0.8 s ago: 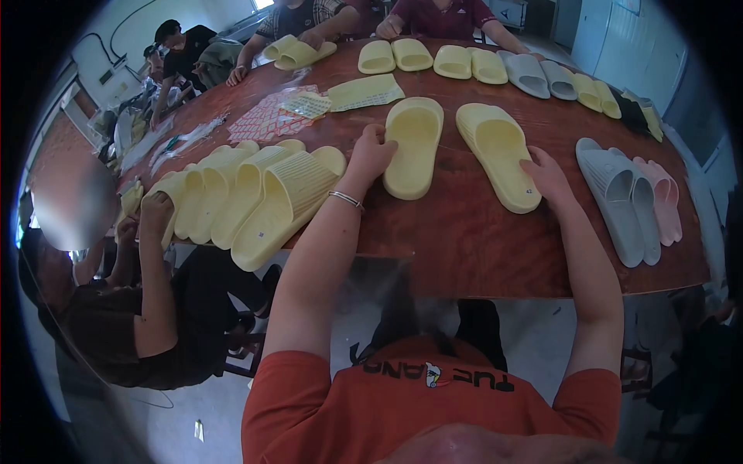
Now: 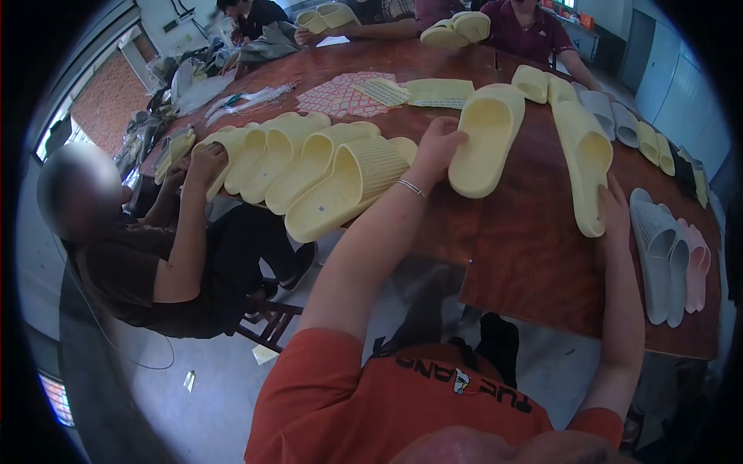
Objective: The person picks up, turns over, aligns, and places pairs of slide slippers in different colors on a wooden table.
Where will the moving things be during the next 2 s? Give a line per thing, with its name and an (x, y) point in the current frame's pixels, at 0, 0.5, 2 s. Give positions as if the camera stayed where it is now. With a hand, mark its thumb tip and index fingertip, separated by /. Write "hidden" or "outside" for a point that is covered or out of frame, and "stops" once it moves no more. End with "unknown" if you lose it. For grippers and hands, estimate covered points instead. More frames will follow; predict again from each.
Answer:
pale yellow slide slipper: (485, 140) (484, 159) (484, 157)
pale yellow slide slipper: (585, 166) (566, 180) (555, 178)
left hand: (464, 140)/(461, 128) (465, 148)/(457, 133) (478, 152)/(468, 139)
right hand: (603, 185)/(603, 170) (596, 190)/(594, 181) (527, 161)/(546, 167)

